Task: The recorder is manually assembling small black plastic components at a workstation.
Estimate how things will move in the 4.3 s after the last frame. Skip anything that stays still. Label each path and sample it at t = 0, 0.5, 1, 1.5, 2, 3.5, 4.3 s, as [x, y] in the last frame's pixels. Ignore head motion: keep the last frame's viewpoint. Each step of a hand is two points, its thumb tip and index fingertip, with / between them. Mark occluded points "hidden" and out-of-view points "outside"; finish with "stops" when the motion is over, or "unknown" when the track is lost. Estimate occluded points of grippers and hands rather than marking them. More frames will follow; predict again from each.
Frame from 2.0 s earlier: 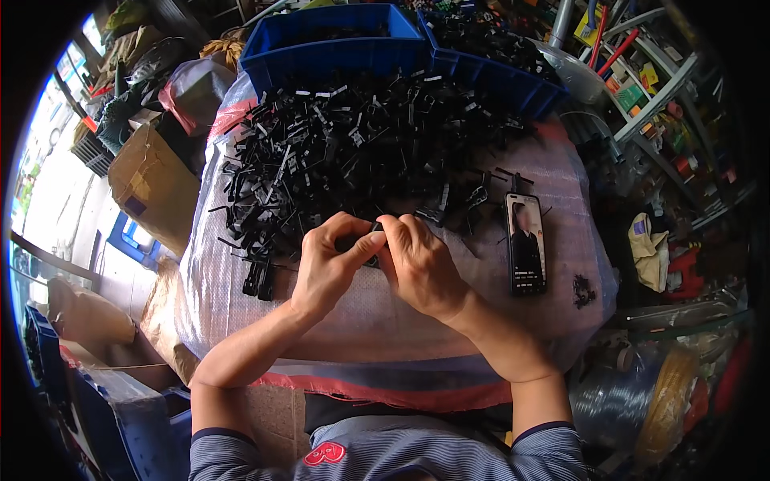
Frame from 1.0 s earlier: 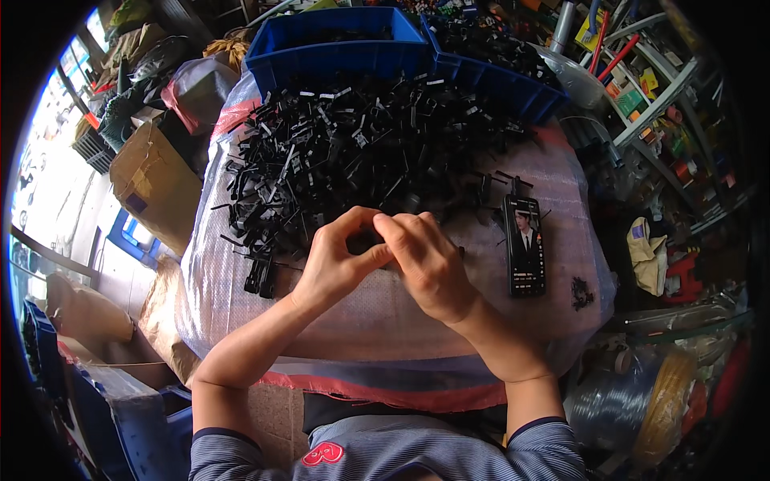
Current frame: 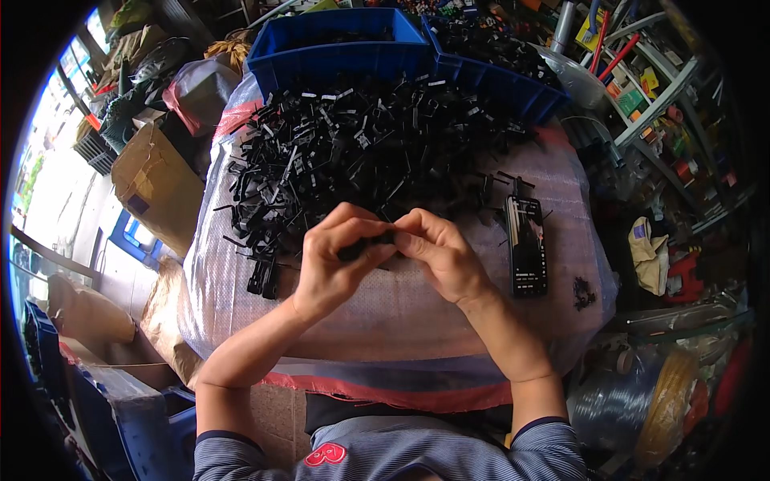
small black plastic part: [383, 238] [383, 238] [381, 238] [379, 228] [333, 202] hidden hidden
left hand: [388, 247]/[383, 230] [378, 221]/[378, 224] [383, 224]/[381, 229] [382, 227]/[378, 225] [325, 186]/[326, 186] [375, 235]/[372, 219] [383, 251]/[383, 231]
right hand: [398, 237]/[392, 236] [382, 250]/[388, 207] [391, 242]/[386, 213] [384, 236]/[386, 214] [416, 213]/[418, 176] [406, 236]/[405, 217] [402, 235]/[394, 234]

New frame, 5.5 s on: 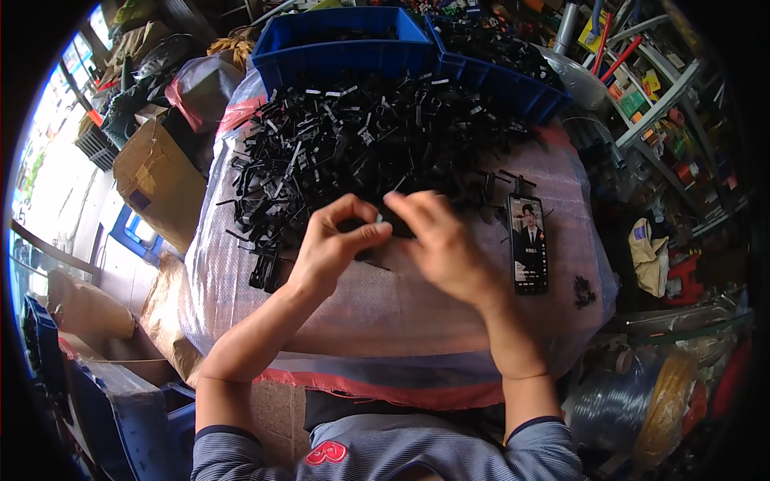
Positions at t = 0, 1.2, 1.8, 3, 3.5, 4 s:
small black plastic part: hidden [407, 235] [387, 244] [374, 234] [333, 219] hidden
left hand: [384, 229]/[375, 226] [400, 254]/[400, 226] [381, 255]/[380, 241] [376, 232]/[374, 236] [319, 199]/[324, 188] [368, 241]/[376, 220]
right hand: [402, 235]/[400, 203] [418, 226]/[426, 196] [401, 236]/[386, 232] [384, 246]/[383, 222] [410, 238]/[413, 231] [422, 229]/[427, 234]

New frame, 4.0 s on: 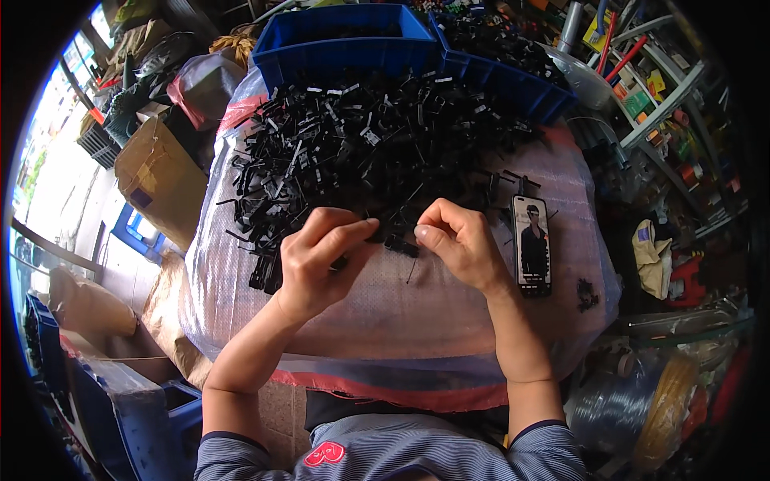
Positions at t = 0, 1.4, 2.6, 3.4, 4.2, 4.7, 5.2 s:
small black plastic part: hidden hidden [386, 230] [382, 233] [359, 220] hidden hidden
left hand: [365, 244]/[373, 223] [381, 239]/[376, 241] [375, 238]/[365, 231] [364, 229]/[362, 226] [343, 213]/[337, 214] [375, 237]/[371, 229] [377, 243]/[370, 236]
right hand: [419, 231]/[424, 236] [394, 255]/[387, 218] [426, 217]/[417, 200] [387, 262]/[386, 232] [377, 253]/[374, 221] [398, 244]/[398, 223] [409, 229]/[405, 208]

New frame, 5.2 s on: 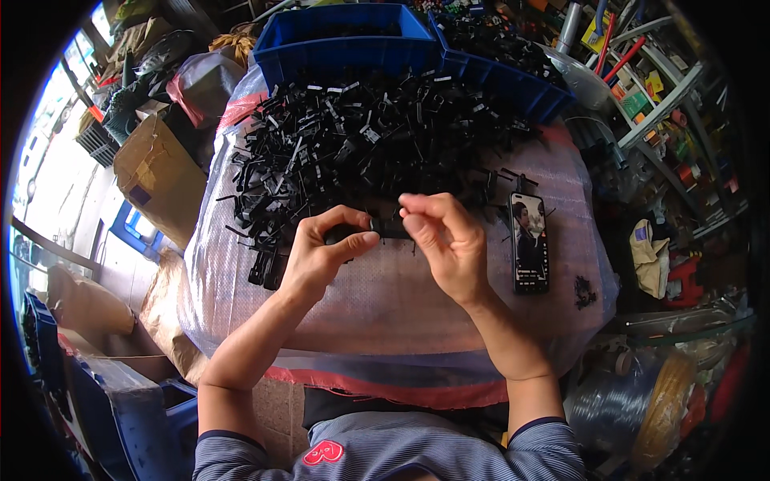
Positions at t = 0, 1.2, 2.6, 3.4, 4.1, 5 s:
small black plastic part: hidden hidden [403, 223] [389, 236] [385, 232] hidden
left hand: [376, 238]/[369, 232] [382, 244]/[373, 240] [393, 243]/[392, 225] [382, 245]/[385, 224] [384, 237]/[377, 235] [350, 201]/[357, 190]
right hand: [408, 224]/[403, 204] [391, 248]/[385, 222] [416, 209]/[423, 190] [408, 234]/[393, 229] [390, 248]/[388, 217] [408, 232]/[407, 225]

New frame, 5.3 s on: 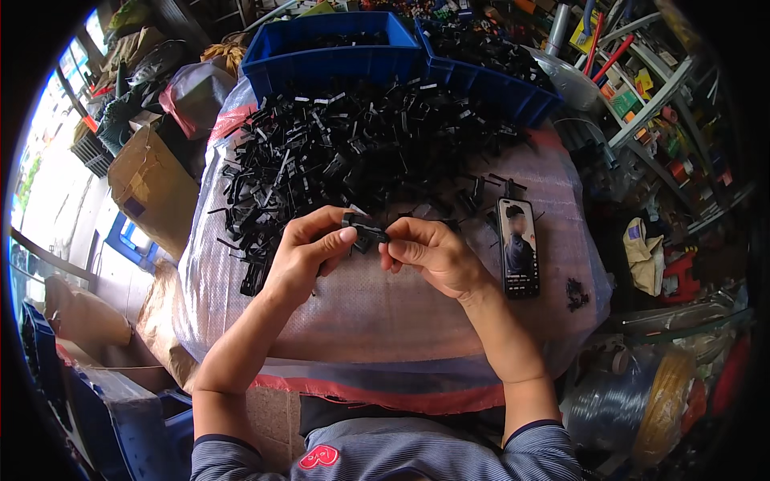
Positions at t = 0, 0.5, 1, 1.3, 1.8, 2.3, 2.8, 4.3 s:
small black plastic part: [366, 228] [369, 232] [374, 249] [354, 219] [374, 241] [341, 208] hidden hidden
small black plastic part: hidden hidden [441, 225] [441, 225] [441, 225] [412, 244] [380, 232] [366, 241]
left hand: [351, 230]/[360, 218] [365, 246]/[366, 232] [367, 261]/[370, 242] [342, 223]/[347, 223] [376, 251]/[371, 244] [314, 200]/[331, 198] [359, 233]/[363, 216] [373, 247]/[366, 243]
right hand: [392, 245]/[380, 243] [386, 239]/[386, 221] [388, 241]/[377, 239] [373, 263]/[368, 225] [379, 253]/[374, 225] [411, 256]/[401, 228] [407, 226]/[402, 226] [374, 256]/[373, 227]

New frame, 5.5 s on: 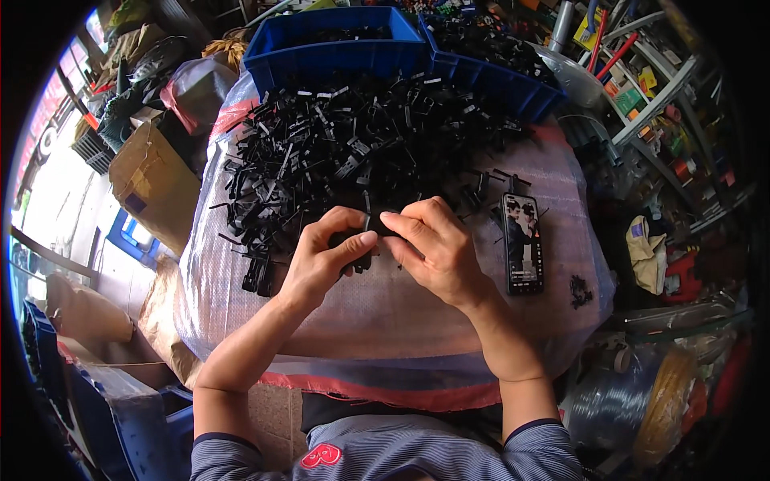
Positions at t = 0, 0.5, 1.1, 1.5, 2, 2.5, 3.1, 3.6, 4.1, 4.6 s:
small black plastic part: [379, 226] [389, 225] [384, 243] [391, 237] [387, 245] [377, 234] [323, 192] hidden hidden hidden
small black plastic part: hidden hidden hidden hidden hidden hidden [446, 219] [398, 244] [378, 225] [378, 222]
left hand: [373, 234]/[372, 232] [370, 236]/[366, 231] [376, 258]/[376, 239] [378, 249]/[373, 235] [379, 254]/[379, 238] [367, 236]/[369, 245] [329, 194]/[319, 194] outside [375, 236]/[372, 228] [367, 234]/[367, 213]
right hand: [393, 239]/[388, 217] [412, 214]/[409, 194] [399, 240]/[392, 232] [402, 231]/[401, 227] [400, 235]/[389, 233] [381, 251]/[376, 214] [443, 231]/[437, 211] [405, 249]/[401, 232] [411, 214]/[398, 204] [398, 233]/[400, 216]

